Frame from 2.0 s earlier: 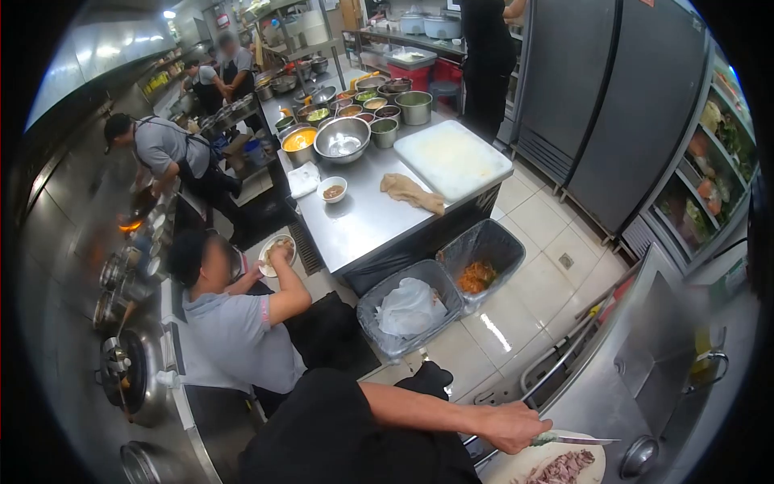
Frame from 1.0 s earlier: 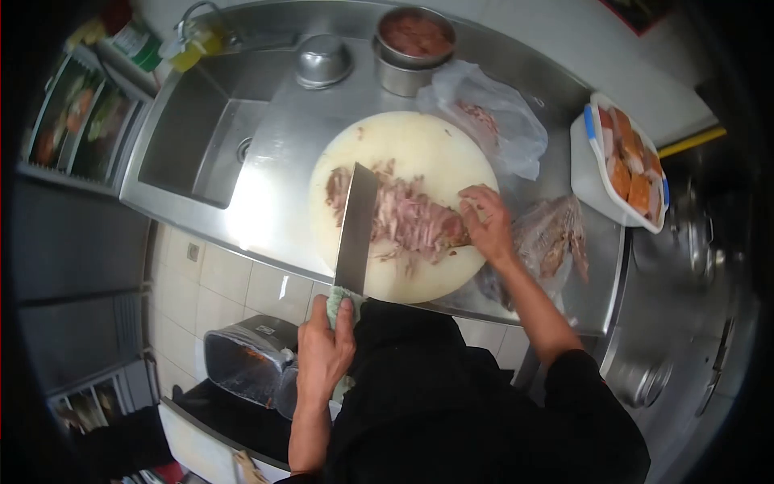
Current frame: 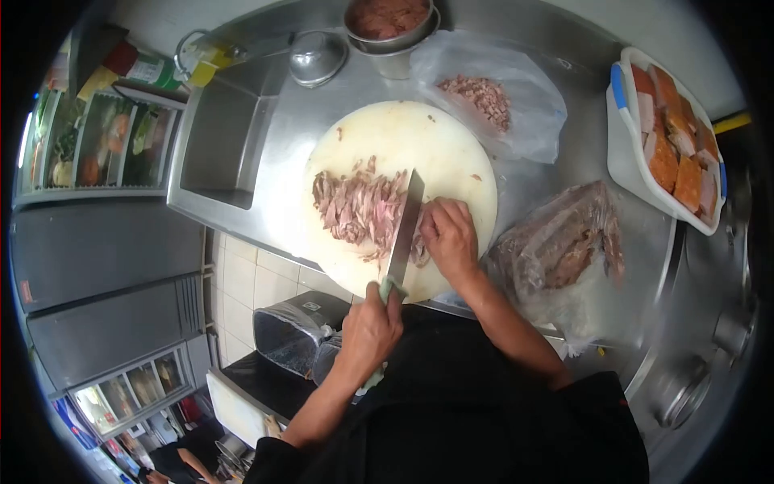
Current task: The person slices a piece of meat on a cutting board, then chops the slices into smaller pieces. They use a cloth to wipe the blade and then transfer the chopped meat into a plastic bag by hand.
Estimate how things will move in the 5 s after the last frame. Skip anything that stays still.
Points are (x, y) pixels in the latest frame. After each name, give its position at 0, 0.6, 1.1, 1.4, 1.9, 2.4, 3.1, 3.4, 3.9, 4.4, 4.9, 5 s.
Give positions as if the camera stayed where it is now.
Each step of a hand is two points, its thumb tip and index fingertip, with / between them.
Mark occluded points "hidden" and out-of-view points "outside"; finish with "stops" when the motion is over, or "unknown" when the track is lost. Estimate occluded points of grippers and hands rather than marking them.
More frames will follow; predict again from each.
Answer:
steel cleaver: (403, 235) (407, 216) (409, 233) (416, 155) (418, 217) (423, 201) (418, 220) (426, 184) (427, 152) (429, 188) (429, 155) (427, 179)
green cloth: (389, 293) (388, 272) (395, 295) (404, 210) (402, 275) (409, 258) (399, 280) (411, 242) (411, 206) (414, 246) (412, 208) (406, 235)
left hand: (399, 285)/(385, 287) (391, 264)/(380, 270) (406, 283)/(394, 283) (407, 201)/(398, 205) (405, 274)/(392, 278) (412, 264)/(397, 263) (403, 276)/(388, 280) (414, 253)/(400, 254) (415, 203)/(404, 202) (416, 253)/(404, 253) (415, 210)/(406, 212) (411, 235)/(400, 238)
right hand: (429, 215)/(427, 204) (429, 214)/(431, 208) (429, 215)/(430, 206) (431, 215)/(430, 208) (435, 221)/(433, 208) (434, 221)/(432, 208) (437, 221)/(437, 211) (435, 221)/(433, 211) (441, 222)/(439, 210) stops

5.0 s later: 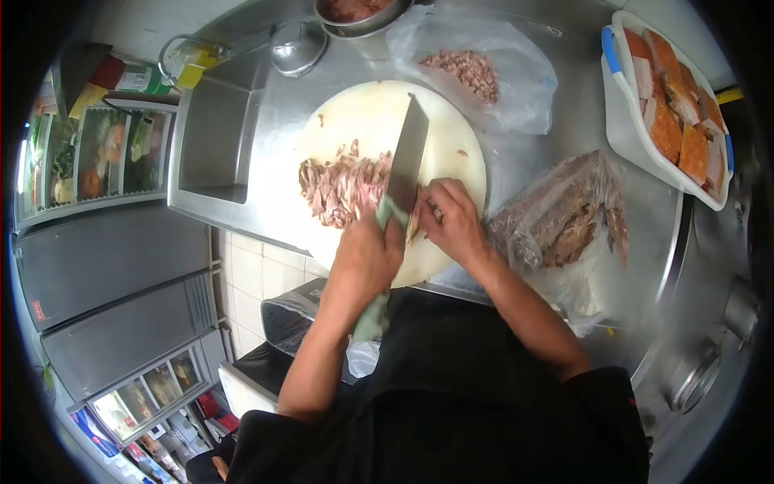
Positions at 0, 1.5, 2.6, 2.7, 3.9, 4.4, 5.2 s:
steel cleaver: (406, 159) (414, 171) (415, 177) (415, 169) (418, 131) (418, 172) (411, 195)
green cloth: (388, 218) (403, 234) (404, 238) (403, 231) (408, 188) (409, 235) (395, 256)
left hand: (393, 217)/(383, 222) (406, 238)/(394, 236) (406, 241)/(394, 244) (407, 236)/(395, 237) (412, 194)/(401, 198) (414, 229)/(405, 234) (397, 256)/(386, 261)
right hand: (428, 204)/(425, 195) (427, 201)/(426, 196) (432, 208)/(426, 201) (432, 206)/(425, 201) (433, 208)/(428, 201) (433, 207)/(431, 203) (434, 215)/(434, 210)

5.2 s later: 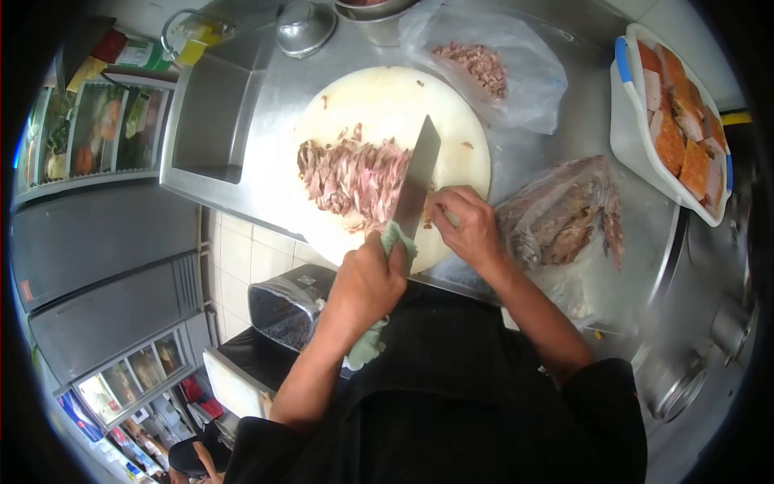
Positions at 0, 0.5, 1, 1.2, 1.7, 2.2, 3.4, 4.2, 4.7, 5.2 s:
steel cleaver: (415, 183) (423, 130) (429, 145) (403, 151) (295, 177) (344, 181) (343, 151) (290, 244) (281, 252) (280, 252)
green cloth: (394, 244) (409, 188) (416, 207) (388, 223) (296, 225) (338, 240) (293, 177) (298, 300) (293, 305) (293, 305)
cooked meat piece and slices: (358, 179) (355, 176) (359, 179) (347, 177) (354, 181) (374, 181) (362, 196) (359, 209) (372, 191) (338, 214)
left hand: (397, 244)/(385, 249) (412, 185)/(401, 187) (420, 207)/(410, 209) (387, 215)/(379, 216) (299, 224)/(288, 224) (339, 246)/(327, 241) (286, 185)/(284, 169) (298, 297)/(297, 301) (291, 302)/(292, 306) (292, 303)/(293, 306)
right hand: (436, 206)/(437, 200) (437, 209)/(436, 200) (438, 206)/(435, 197) (434, 206)/(433, 197) (372, 212)/(391, 146) (364, 212)/(383, 149) (403, 185)/(423, 169) (334, 185)/(338, 164) (343, 238)/(342, 237) (344, 216)/(335, 207)

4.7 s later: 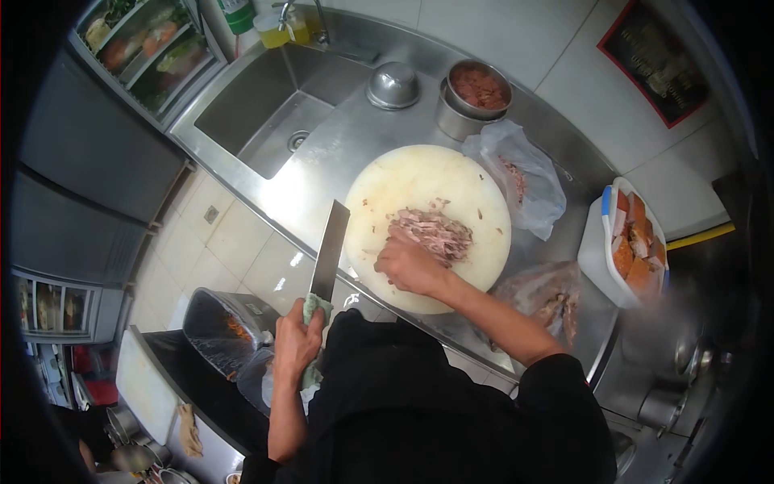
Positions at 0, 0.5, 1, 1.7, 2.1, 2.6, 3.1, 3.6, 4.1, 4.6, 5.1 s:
steel cleaver: (328, 257) (323, 257) (342, 256) (351, 256) (376, 252) (382, 244) (383, 241) (397, 209) (401, 200) (397, 234) (396, 238)
green cloth: (316, 312) (312, 313) (324, 311) (338, 308) (360, 301) (362, 290) (362, 286) (378, 248) (387, 245) (386, 283) (384, 287)
cooked meat piece and slices: (431, 237) (411, 242) (428, 239) (424, 239) (421, 243) (425, 245) (424, 241) (427, 242) stops
left hand: (318, 308)/(311, 313) (315, 310)/(308, 315) (328, 307)/(320, 311) (341, 308)/(331, 313) (363, 306)/(350, 301) (366, 294)/(355, 292) (367, 290)/(354, 291) (383, 247)/(368, 258) (397, 248)/(385, 251) (394, 273)/(381, 282) (395, 278)/(383, 287)
right hand: (386, 267)/(385, 266) (415, 245)/(413, 235) (405, 284)/(399, 275) (418, 234)/(417, 215) (413, 222)/(411, 212) (434, 195)/(427, 188) (410, 218)/(415, 208) (408, 227)/(412, 215) (408, 230)/(411, 221) stops

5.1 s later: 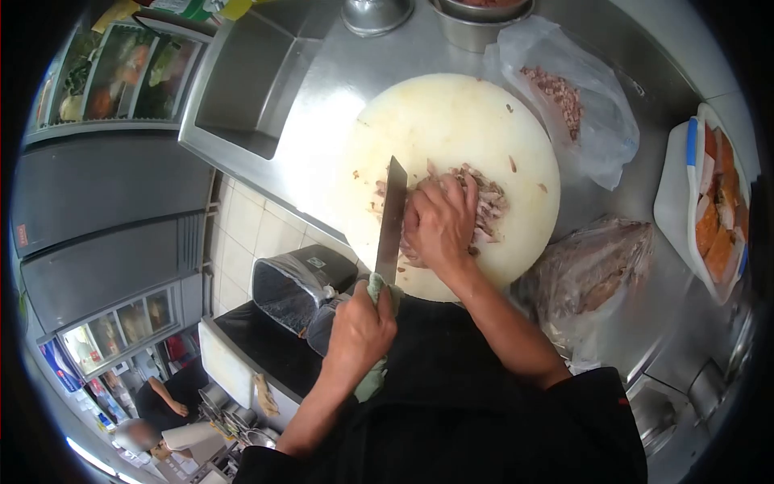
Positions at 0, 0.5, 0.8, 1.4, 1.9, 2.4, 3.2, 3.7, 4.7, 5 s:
steel cleaver: (389, 224) (388, 203) (398, 151) (349, 198) (391, 236) (401, 133) (398, 135) (401, 128) (389, 218) (410, 220)
green cloth: (377, 290) (376, 269) (389, 213) (341, 278) (381, 299) (394, 192) (391, 196) (397, 184) (384, 287) (405, 288)
cooked meat piece and slices: (447, 213) (447, 215) (445, 213) (431, 212) (433, 217) (447, 214) (448, 214) (448, 213) (430, 215) (430, 209)
left hand: (388, 280)/(378, 288) (379, 260)/(370, 274) (394, 217)/(388, 225) (346, 281)/(345, 276) (385, 300)/(372, 303) (400, 198)/(388, 204) (394, 201)/(383, 213) (404, 189)/(397, 195) (389, 288)/(377, 291) (408, 290)/(393, 294)
right hand: (414, 204)/(416, 195) (419, 199)/(419, 193) (416, 204)/(417, 194) (419, 249)/(422, 196) (421, 198)/(422, 179) (420, 207)/(418, 192) (424, 202)/(424, 195) (420, 209)/(422, 197) (421, 221)/(435, 170) (428, 203)/(434, 181)

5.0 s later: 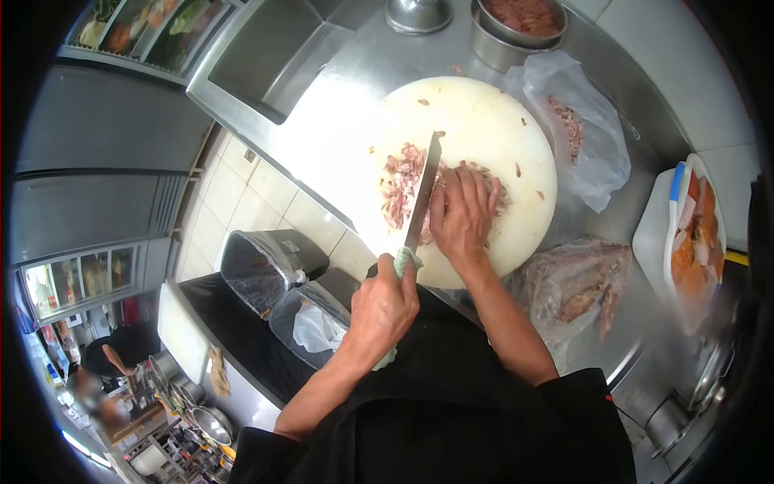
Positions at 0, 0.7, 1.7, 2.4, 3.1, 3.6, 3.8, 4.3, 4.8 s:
steel cleaver: (422, 197) (425, 142) (449, 128) (436, 193) (450, 113) (439, 205) (433, 224) (435, 205) (457, 128)
green cloth: (405, 263) (406, 207) (432, 180) (413, 253) (429, 163) (412, 273) (409, 292) (415, 270) (439, 181)
left hand: (410, 264)/(392, 268) (412, 208)/(397, 216) (434, 188)/(422, 191) (421, 255)/(407, 255) (432, 162)/(420, 167) (419, 272)/(400, 274) (417, 287)/(398, 288) (422, 267)/(406, 270) (445, 182)/(435, 184)
right hand: (437, 188)/(447, 169) (444, 188)/(451, 174) (446, 190)/(450, 180) (450, 187)/(455, 179) (453, 188)/(456, 177) (460, 187)/(466, 173) (460, 186)/(465, 174) (455, 190)/(464, 171) (455, 194)/(460, 173)

